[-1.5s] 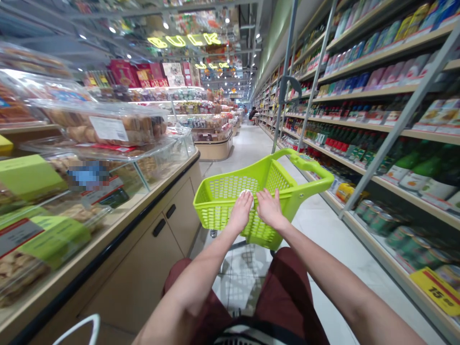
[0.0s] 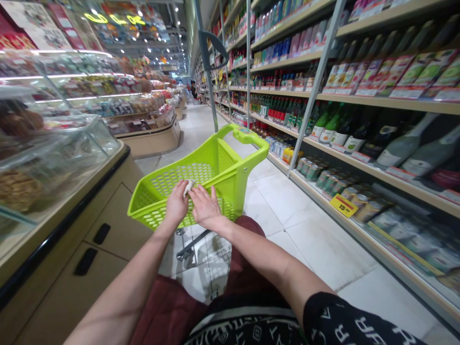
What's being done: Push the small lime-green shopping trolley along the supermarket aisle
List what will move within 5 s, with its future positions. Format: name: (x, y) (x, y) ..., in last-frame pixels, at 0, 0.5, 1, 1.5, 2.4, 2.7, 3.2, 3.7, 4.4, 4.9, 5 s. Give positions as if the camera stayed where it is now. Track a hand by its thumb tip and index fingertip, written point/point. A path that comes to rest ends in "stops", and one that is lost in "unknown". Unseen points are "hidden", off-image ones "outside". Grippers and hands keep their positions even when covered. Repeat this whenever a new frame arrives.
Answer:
small lime-green shopping trolley: (201, 184) (201, 187) (205, 187) (203, 187) (204, 187) (204, 187) (202, 185) (202, 185) (199, 193) stops
crumpled white wipe: (188, 188) (188, 189) (184, 183) (183, 191) (167, 199) (151, 202) (164, 191) (176, 182) (183, 178) (244, 150) (234, 158)
left hand: (185, 195)/(188, 183) (185, 197)/(188, 183) (184, 195)/(181, 178) (178, 200)/(182, 185) (163, 204)/(167, 193) (148, 207)/(153, 197) (163, 201)/(165, 184) (179, 188)/(182, 182) (178, 180)/(187, 177) (165, 215)/(162, 198) (166, 215)/(162, 198)
right hand: (194, 208)/(188, 192) (192, 200)/(188, 186) (182, 188)/(182, 176) (189, 189)/(184, 177) (185, 196)/(177, 186) (184, 196)/(177, 186) (178, 195)/(176, 187) (179, 189)/(179, 182) (184, 185)/(178, 168) (249, 155)/(240, 146) (239, 165)/(230, 157)

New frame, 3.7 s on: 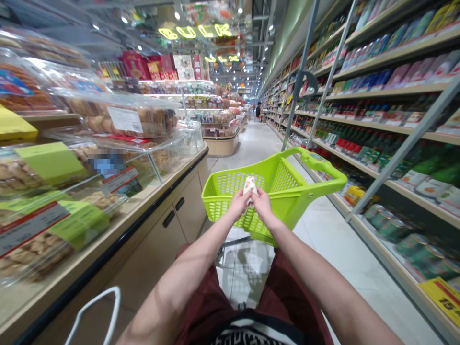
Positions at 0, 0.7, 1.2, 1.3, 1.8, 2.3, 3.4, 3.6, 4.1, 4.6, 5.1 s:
small lime-green shopping trolley: (270, 196) (267, 202) (261, 202) (261, 203) (262, 200) (263, 196) (266, 191) stops
crumpled white wipe: (249, 186) (258, 184) (318, 176) (304, 180) (310, 180) (277, 184) (249, 191) (265, 188) (250, 191) (236, 194) (232, 197)
left hand: (252, 192)/(253, 187) (255, 185)/(261, 185) (230, 209)/(230, 194) (230, 209)/(230, 194) (231, 212)/(231, 196) (229, 212)/(226, 196) (225, 217)/(222, 200) (224, 218)/(222, 201) (221, 220)/(218, 202) (225, 222)/(223, 203) (228, 222)/(226, 204)
right hand: (251, 192)/(249, 186) (256, 190)/(256, 175) (323, 182)/(315, 171) (309, 189)/(300, 178) (313, 191)/(308, 178) (283, 196)/(275, 186) (257, 202)/(247, 192) (268, 198)/(261, 189) (257, 203)/(248, 192) (238, 208)/(231, 199) (237, 209)/(228, 201)

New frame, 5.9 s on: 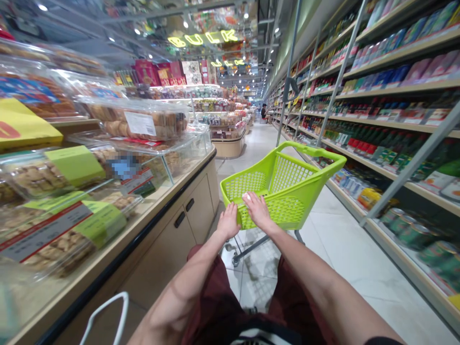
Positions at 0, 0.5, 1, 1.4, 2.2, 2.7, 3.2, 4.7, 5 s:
small lime-green shopping trolley: (278, 189) (279, 189) (278, 188) (276, 187) (274, 186) (273, 187) (273, 189) (272, 189) (267, 185)
crumpled white wipe: (246, 197) (247, 201) (247, 209) (242, 221) (234, 205) (231, 212) (234, 215) (278, 188) (256, 201)
left hand: (239, 225)/(237, 205) (238, 227)/(240, 206) (233, 230)/(236, 211) (229, 237)/(230, 218) (229, 237)/(230, 219) (232, 239)/(231, 220) (231, 239)/(231, 221) (250, 231)/(247, 209) (247, 230)/(247, 209)
right hand: (250, 208)/(242, 198) (253, 217)/(244, 207) (255, 224)/(246, 214) (246, 233)/(238, 227) (242, 225)/(233, 217) (239, 229)/(231, 221) (242, 228)/(234, 220) (281, 199)/(274, 189) (262, 210)/(252, 201)

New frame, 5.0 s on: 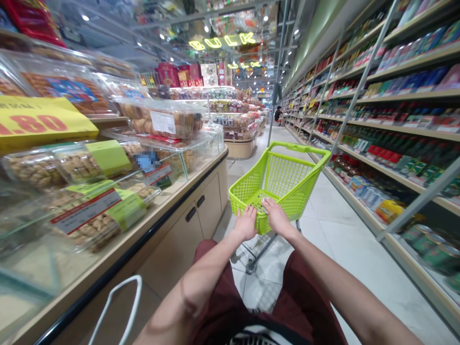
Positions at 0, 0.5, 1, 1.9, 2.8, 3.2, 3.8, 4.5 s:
crumpled white wipe: (265, 202) (270, 209) (269, 208) (270, 207) (269, 207) (264, 205) (252, 201) (255, 222)
left hand: (255, 231)/(256, 210) (251, 226)/(254, 208) (250, 225)/(251, 206) (251, 225)/(253, 207) (249, 224)/(249, 206) (247, 224)/(250, 206) (243, 229)/(243, 216) (246, 240)/(247, 223)
right hand: (271, 212)/(262, 202) (276, 220)/(267, 208) (273, 220)/(266, 209) (275, 219)/(268, 208) (273, 215)/(267, 205) (270, 216)/(263, 205) (257, 216)/(249, 207) (258, 233)/(251, 226)

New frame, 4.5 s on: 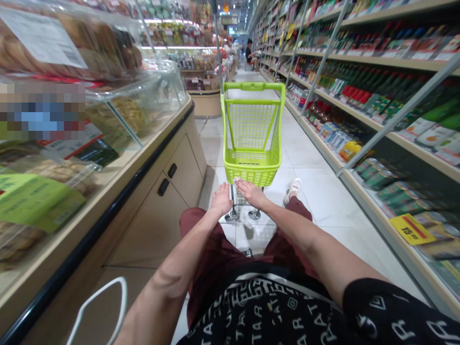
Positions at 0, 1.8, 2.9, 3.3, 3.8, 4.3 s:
small lime-green shopping trolley: (252, 140) (244, 130) (236, 130) stops
crumpled white wipe: (237, 181) (252, 174) (235, 159) (225, 157) (235, 158) (247, 163)
left hand: (231, 200)/(229, 184) (253, 174)/(256, 174) (232, 183)/(230, 169) (223, 180)/(223, 167) (228, 185)/(227, 171) (237, 183)/(237, 168)
right hand: (242, 191)/(234, 186) (254, 184)/(251, 172) (239, 174)/(231, 168) (231, 170)/(222, 166) (241, 171)/(232, 166) (251, 174)/(244, 168)

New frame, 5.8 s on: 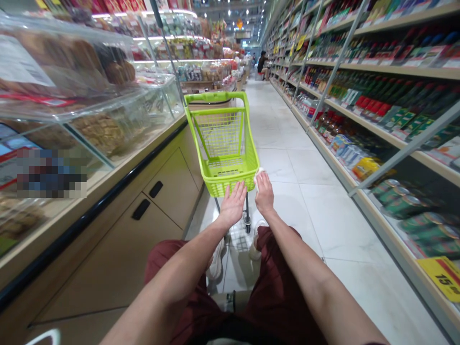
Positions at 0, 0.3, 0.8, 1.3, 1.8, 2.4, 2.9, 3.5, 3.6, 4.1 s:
crumpled white wipe: (259, 174) (258, 183) (232, 195) (217, 192) (209, 190) (207, 195) (247, 172) (253, 174) (259, 172) (266, 171)
left hand: (240, 203)/(247, 188) (232, 203)/(239, 188) (214, 207)/(219, 192) (205, 210)/(208, 193) (198, 205)/(197, 184) (191, 205)/(192, 187) (207, 197)/(211, 178) (235, 203)/(237, 182) (241, 205)/(244, 185) (239, 180)/(244, 163)
right hand: (260, 189)/(257, 178) (258, 195)/(255, 185) (236, 206)/(227, 197) (223, 205)/(214, 199) (214, 203)/(206, 197) (209, 205)/(203, 201) (249, 181)/(244, 172) (262, 179)/(256, 169) (266, 178)/(261, 168) (269, 180)/(263, 170)

